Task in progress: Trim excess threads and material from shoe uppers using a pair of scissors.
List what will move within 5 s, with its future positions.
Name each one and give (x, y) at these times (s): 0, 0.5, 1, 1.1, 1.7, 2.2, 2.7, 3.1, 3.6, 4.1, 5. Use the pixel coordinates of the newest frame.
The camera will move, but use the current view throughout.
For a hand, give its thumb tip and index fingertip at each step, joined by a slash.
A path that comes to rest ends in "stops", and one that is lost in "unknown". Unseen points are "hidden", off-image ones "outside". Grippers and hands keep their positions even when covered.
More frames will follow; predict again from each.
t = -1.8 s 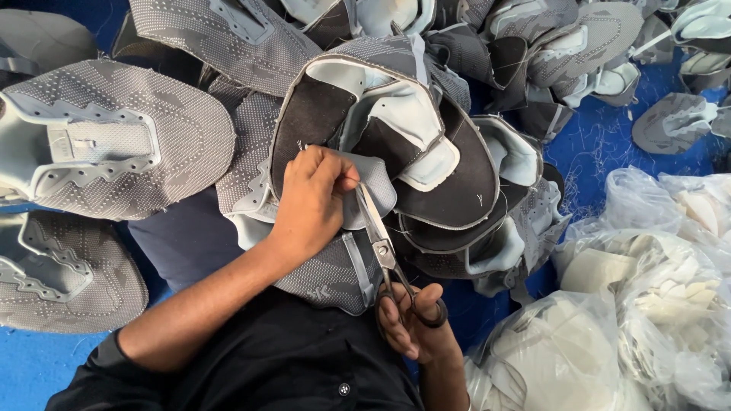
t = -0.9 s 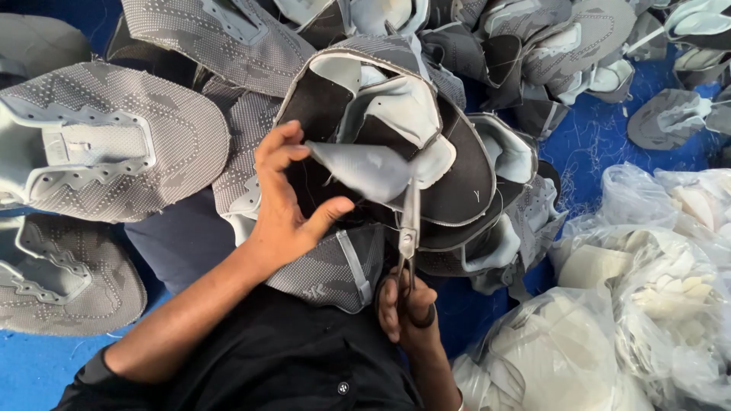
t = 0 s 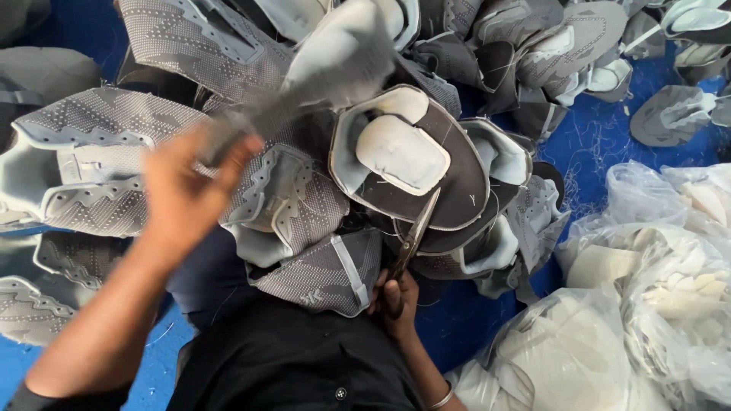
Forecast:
metal scissors: (409, 244) (414, 245) (403, 245) (402, 248) (409, 261) (398, 235) (370, 185) (401, 183) (387, 204) (383, 217) (360, 259)
grey knit shoe upper: (409, 158) (409, 158) (409, 158) (409, 158) (400, 101) (282, 159) (282, 177) (230, 119) (315, 134) (308, 154) (319, 170)
right hand: (393, 286)/(379, 282) (397, 284)/(382, 281) (386, 284)/(373, 287) (388, 285)/(374, 285) (387, 292)/(377, 290) (408, 279)/(382, 290) (390, 191)/(357, 224) (405, 220)/(380, 236) (383, 243)/(376, 255) (384, 258)/(376, 272) (409, 290)/(377, 322)

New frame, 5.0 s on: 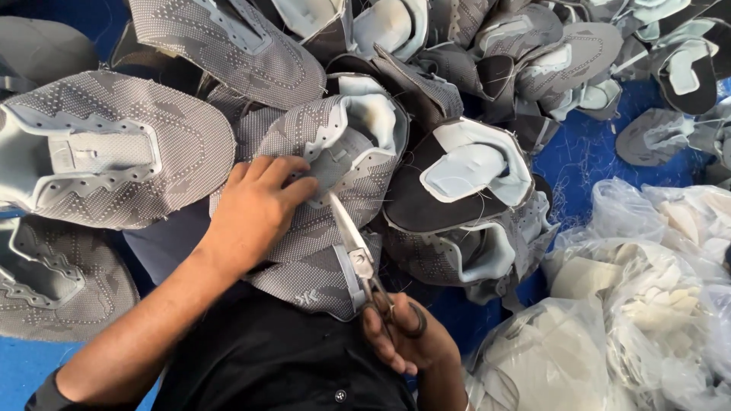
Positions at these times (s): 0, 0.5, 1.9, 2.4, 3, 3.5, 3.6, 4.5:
metal scissors: (361, 261) (350, 262) (344, 243) (330, 245) (365, 241) (384, 248) (387, 256) (394, 237)
grey knit shoe upper: (326, 171) (321, 174) (323, 174) (327, 172) (332, 175) (346, 160) (340, 148) (336, 168)
left hand: (290, 197)/(313, 183) (293, 190)/(301, 190) (275, 189)/(286, 177) (275, 187)/(284, 184) (276, 224)/(216, 179) (301, 195)/(302, 155) (294, 176)/(298, 135) (329, 277)/(348, 245)
right hand: (409, 294)/(376, 324) (406, 278)/(372, 321) (406, 272)/(358, 311) (384, 275)/(353, 310) (415, 278)/(376, 304) (420, 301)/(376, 308) (420, 308)/(374, 310) (406, 279)/(380, 293)

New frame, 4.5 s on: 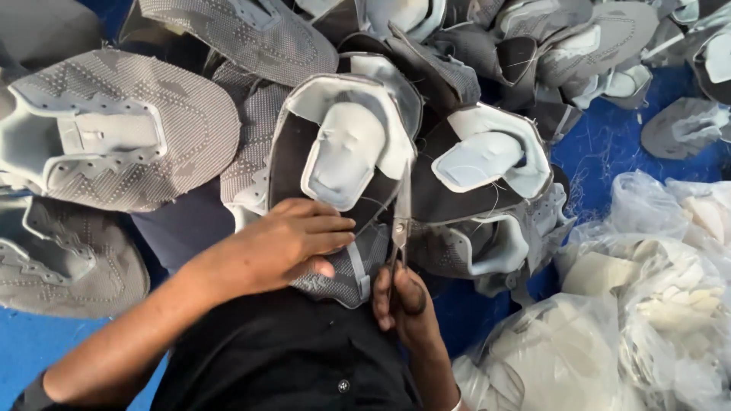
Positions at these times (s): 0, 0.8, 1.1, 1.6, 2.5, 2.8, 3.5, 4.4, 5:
metal scissors: (400, 232) (378, 257) (365, 256) (369, 244) (345, 232) (356, 238) (384, 237) (380, 231) (371, 221)
left hand: (332, 272)/(352, 239) (328, 195)/(331, 189) (320, 184)/(319, 181) (306, 164)/(300, 156) (291, 167)/(295, 163) (329, 143)/(324, 111) (351, 173)/(359, 148) (354, 162)/(350, 138) (342, 162)/(338, 160)
right hand: (411, 274)/(384, 288) (431, 298)/(385, 319) (429, 279)/(382, 316) (421, 279)/(381, 308) (396, 264)/(364, 295) (405, 276)/(368, 300) (430, 286)/(379, 296) (418, 280)/(376, 289) (397, 271)/(373, 280)

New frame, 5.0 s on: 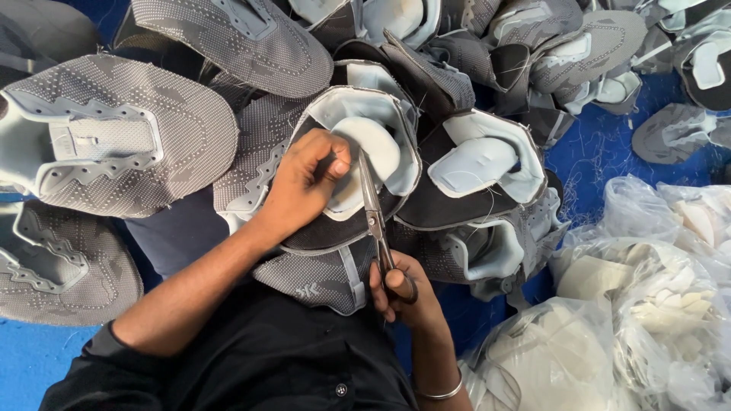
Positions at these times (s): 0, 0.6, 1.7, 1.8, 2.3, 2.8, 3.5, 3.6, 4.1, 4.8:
metal scissors: (375, 223) (378, 223) (367, 230) (371, 230) (391, 225) (405, 237) (382, 229) (383, 232) stops
grey knit shoe upper: (348, 169) (347, 169) (348, 169) (348, 167) (347, 167) (351, 154) (315, 153) (316, 157) (318, 154) (325, 151)
left hand: (346, 163)/(343, 162) (296, 127)/(304, 131) (329, 171)/(312, 146) (331, 173)/(312, 152) (334, 177)/(314, 158) (349, 225)/(361, 169) (279, 182)/(262, 158) (282, 185)/(261, 158) (297, 187)/(255, 142) (284, 186)/(285, 183)
right hand: (400, 274)/(375, 282) (412, 274)/(376, 284) (406, 277)/(371, 290) (417, 277)/(372, 291) (410, 281)/(378, 288) (422, 292)/(386, 290) (401, 268)/(374, 289) (400, 268)/(375, 289) (396, 268)/(379, 292) (393, 271)/(379, 292)

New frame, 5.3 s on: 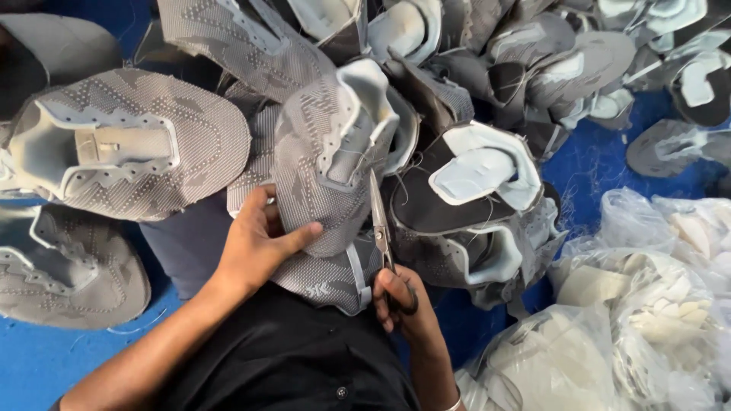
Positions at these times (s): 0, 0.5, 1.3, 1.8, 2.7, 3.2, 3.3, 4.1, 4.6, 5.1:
metal scissors: (382, 235) (392, 239) (391, 240) (384, 251) (387, 267) (396, 270) (398, 270) (383, 272) (378, 258) (377, 254)
grey knit shoe upper: (333, 158) (281, 162) (311, 148) stops
left hand: (310, 227)/(282, 191) (324, 261)/(332, 229) (303, 178)/(307, 160) (316, 212)/(334, 191) (329, 189)/(334, 184) (350, 220)/(360, 206) (343, 212)/(358, 198) (342, 191)/(342, 177) (327, 195)/(340, 185) (326, 198)/(339, 190)
right hand: (389, 271)/(379, 293) (393, 274)/(380, 294) (392, 278)/(381, 294) (403, 293)/(383, 309) (447, 298)/(399, 326) (453, 301)/(393, 307) (453, 302)/(393, 305) (436, 302)/(398, 328) (438, 283)/(394, 317) (435, 279)/(396, 314)

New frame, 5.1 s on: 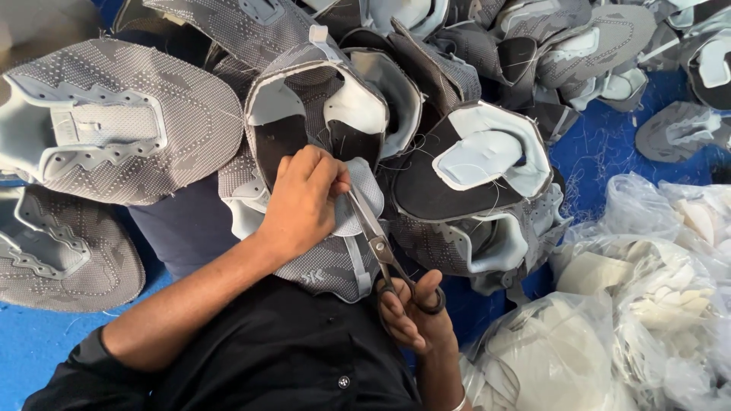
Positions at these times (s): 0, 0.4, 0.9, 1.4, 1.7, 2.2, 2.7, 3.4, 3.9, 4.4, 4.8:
metal scissors: (380, 249) (378, 253) (387, 246) (388, 235) (392, 228) (396, 233) (396, 236) (396, 238) (395, 257) (415, 281) (430, 249)
grey knit shoe upper: (318, 137) (316, 137) (318, 136) (319, 136) (313, 136) (349, 145) hidden hidden hidden hidden hidden
grey knit shoe upper: (474, 162) (474, 162) (474, 162) (474, 162) (474, 162) (474, 162) (474, 162) (474, 162) (507, 159) (530, 163) (360, 133)
left hand: (328, 190)/(342, 182) (328, 184)/(340, 177) (327, 178)/(324, 168) (307, 169)/(310, 162) (286, 170)/(244, 151) (304, 181)/(298, 179) (444, 189)/(473, 136) (448, 184)/(446, 155) (456, 204)/(469, 185) (428, 183)/(447, 168) (308, 179)/(321, 158)
right hand: (439, 275)/(398, 310) (439, 277)/(398, 314) (438, 286)/(397, 309) (429, 278)/(388, 293) (416, 268)/(381, 279) (414, 262)/(381, 273) (412, 265)/(378, 277) (410, 268)/(376, 285) (421, 276)/(378, 284) (431, 280)/(394, 282) (424, 288)/(396, 285)

